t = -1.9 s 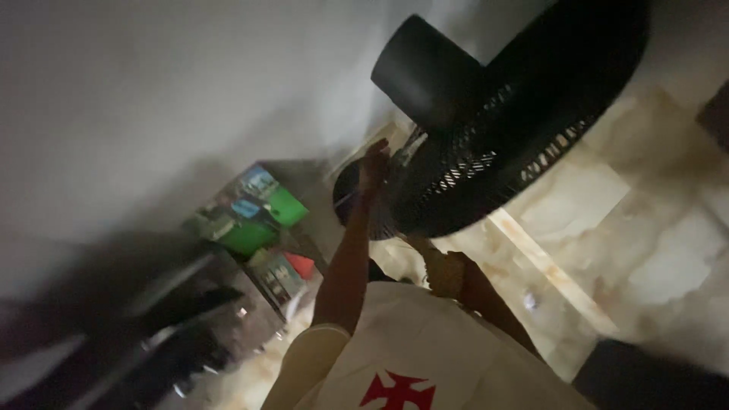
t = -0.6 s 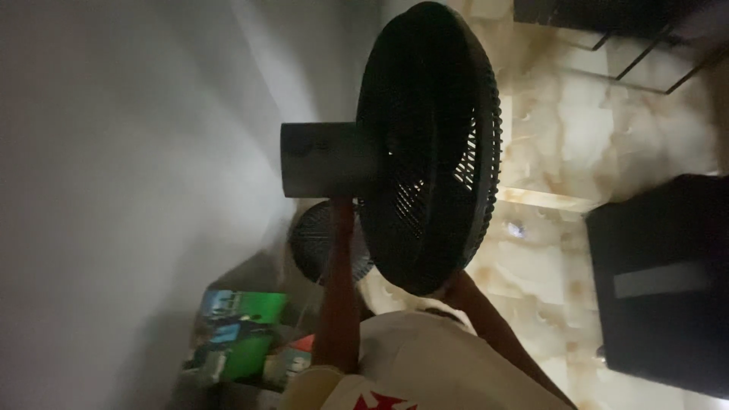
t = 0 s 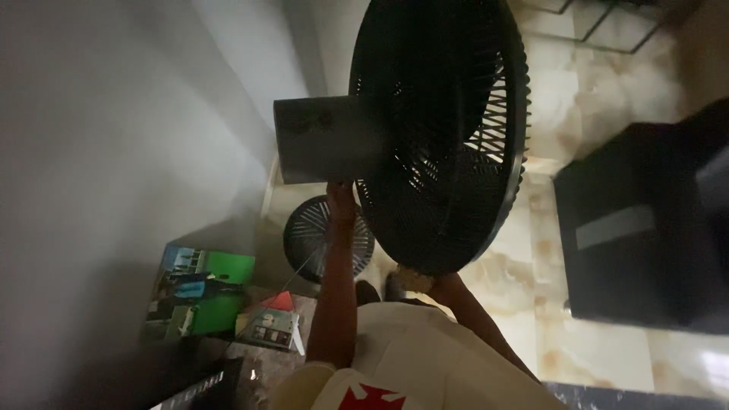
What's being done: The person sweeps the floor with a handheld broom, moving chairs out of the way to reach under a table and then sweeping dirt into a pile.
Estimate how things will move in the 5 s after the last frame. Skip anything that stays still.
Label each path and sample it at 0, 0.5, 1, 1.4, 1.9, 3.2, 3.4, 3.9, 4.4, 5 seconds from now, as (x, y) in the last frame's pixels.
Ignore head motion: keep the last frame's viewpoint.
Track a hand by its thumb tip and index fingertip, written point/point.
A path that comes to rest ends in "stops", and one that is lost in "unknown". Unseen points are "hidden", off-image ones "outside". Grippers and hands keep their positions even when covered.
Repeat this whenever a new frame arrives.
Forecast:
black pedestal fan: (393, 159) (421, 217) (424, 277) (435, 328) (424, 362) outside outside stops
straw hand broom: hidden hidden hidden hidden hidden outside outside outside (548, 380) (488, 263)
left hand: (347, 181)/(351, 166) (372, 233)/(376, 220) (383, 288)/(384, 274) (388, 325)/(388, 311) (388, 355)/(386, 341) (390, 404)/(390, 387) outside/(370, 405) outside (527, 373)/(522, 357) (496, 294)/(498, 280)

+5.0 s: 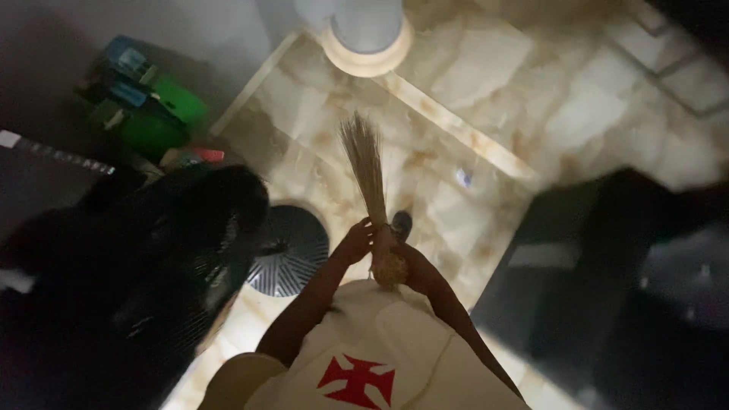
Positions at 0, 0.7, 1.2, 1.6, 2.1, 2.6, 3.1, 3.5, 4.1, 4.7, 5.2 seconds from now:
straw hand broom: (375, 205) (332, 116) (286, 99) (266, 99) (244, 95) (256, 77) (263, 48) (262, 34) (306, 66) (315, 78) (281, 79)
left hand: (375, 242)/(384, 231) (341, 138)/(348, 138) (275, 136)/(278, 133) (266, 164)/(271, 160) (244, 116)/(251, 117) (232, 96)/(238, 99) (189, 58)/(201, 68) (191, 54)/(200, 66) (194, 59)/(199, 68) (215, 28)/(217, 36) (246, 51)/(253, 62)
right hand: (394, 245)/(378, 243) (361, 121)/(350, 134) (314, 118)/(315, 130) (288, 106)/(294, 110) (265, 99)/(269, 105) (266, 91)/(269, 98) (255, 71)/(260, 76) (255, 55)/(255, 63) (285, 74)/(288, 81) (290, 92)/(295, 97) (264, 105)/(269, 109)

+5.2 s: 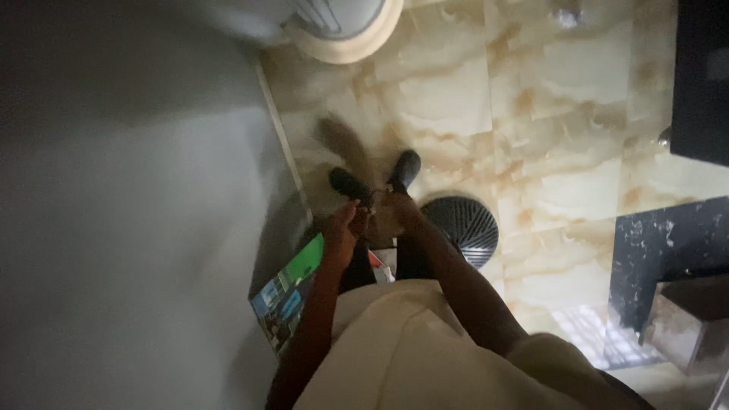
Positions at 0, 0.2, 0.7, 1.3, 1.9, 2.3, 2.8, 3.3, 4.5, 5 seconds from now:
straw hand broom: (358, 165) (432, 160) (436, 160) (372, 116) (401, 70) (438, 101) (446, 148) (432, 176) (431, 151) (435, 175)
left hand: (350, 209)/(358, 204) (351, 212)/(357, 206) (377, 183)/(383, 180) (363, 133)/(367, 134) (348, 111)/(351, 117) (341, 95)/(345, 101) (345, 102)/(348, 106) (378, 104)/(381, 109) (409, 93)/(406, 100) (422, 95)/(420, 103)
right hand: (383, 208)/(383, 203) (406, 197)/(407, 191) (427, 194)/(427, 188) (366, 154)/(369, 141) (384, 123)/(390, 119) (397, 147)/(391, 149) (402, 178)/(400, 174) (379, 189)/(376, 183) (404, 150)/(401, 142) (433, 178)/(428, 166)

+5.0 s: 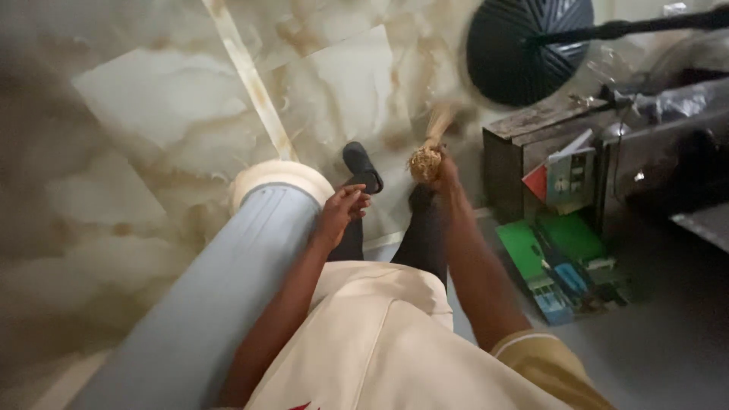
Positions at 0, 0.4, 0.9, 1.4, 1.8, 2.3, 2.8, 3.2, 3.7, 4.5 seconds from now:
straw hand broom: (434, 137) (405, 142) (460, 85) (444, 92) (347, 167) (362, 98) (300, 118) (291, 106) (256, 97) (250, 64)
left hand: (355, 194)/(362, 190) (352, 189)/(357, 185) (393, 199)/(397, 194) (394, 204)/(396, 199) (363, 207)/(365, 200) (311, 202)/(317, 197) (268, 187)/(272, 180) (264, 185)/(269, 179) (252, 173)/(253, 166) (226, 146)/(230, 140)
right hand: (436, 141)/(424, 144) (442, 186)/(438, 188) (461, 149)/(462, 139) (440, 133)/(437, 129) (379, 194)/(378, 192) (360, 154)/(363, 151) (314, 182)/(311, 174) (305, 158)/(304, 154) (286, 174)/(285, 168) (278, 135)/(276, 118)

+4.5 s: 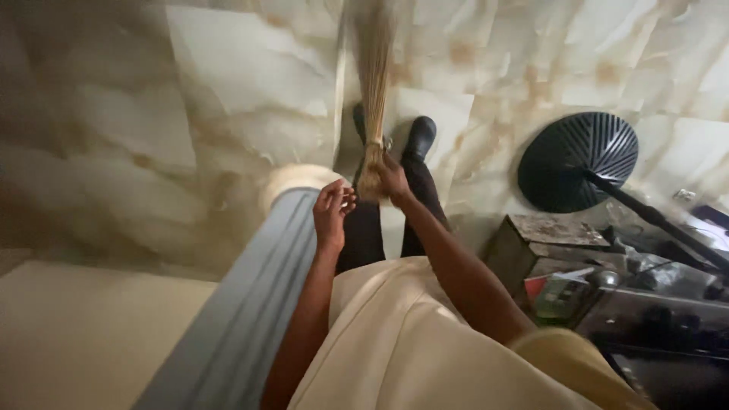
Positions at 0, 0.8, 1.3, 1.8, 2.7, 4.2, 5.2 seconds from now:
straw hand broom: (374, 105) (373, 71) (371, 52) (359, 42) outside outside outside
left hand: (339, 189)/(343, 182) (323, 144)/(330, 138) (313, 132)/(322, 126) (301, 121)/(310, 117) (304, 85)/(316, 83) (316, 77)/(325, 74) (319, 89)/(326, 83)
right hand: (368, 176)/(372, 159) (360, 136)/(357, 115) (356, 131)/(363, 117) (346, 136)/(350, 125) (353, 78)/(375, 66) (408, 41)/(420, 19) (385, 11)/(400, 4)

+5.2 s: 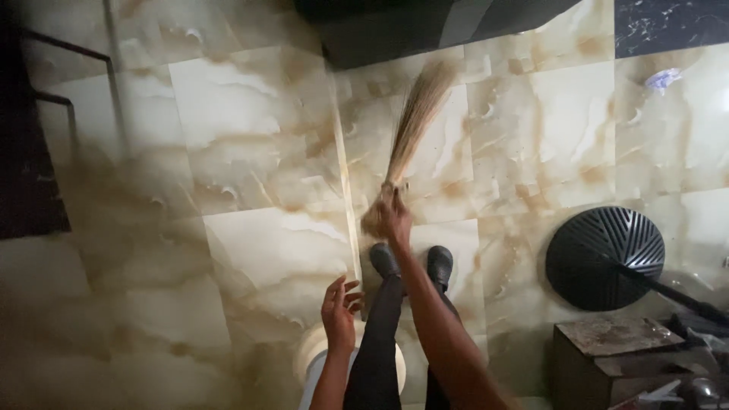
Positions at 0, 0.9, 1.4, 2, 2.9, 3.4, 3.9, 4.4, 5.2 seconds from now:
straw hand broom: (406, 146) (391, 215) (453, 210) (466, 237) (477, 302) (463, 271) (536, 224) (467, 216) (501, 158)
left hand: (340, 287)/(345, 277) (374, 293)/(376, 284) (406, 318)/(407, 308) (425, 328)/(427, 317) (482, 329)/(485, 317) (469, 318)/(471, 309) (432, 283)/(435, 274) (441, 243)/(444, 237) (472, 182)/(473, 178)
right hand: (381, 202)/(392, 191) (410, 276)/(414, 261) (450, 285)/(446, 276) (468, 316)/(471, 297) (504, 346)/(503, 349) (480, 340)/(483, 321) (522, 271)/(521, 271) (470, 261)/(476, 254) (507, 212)/(508, 211)

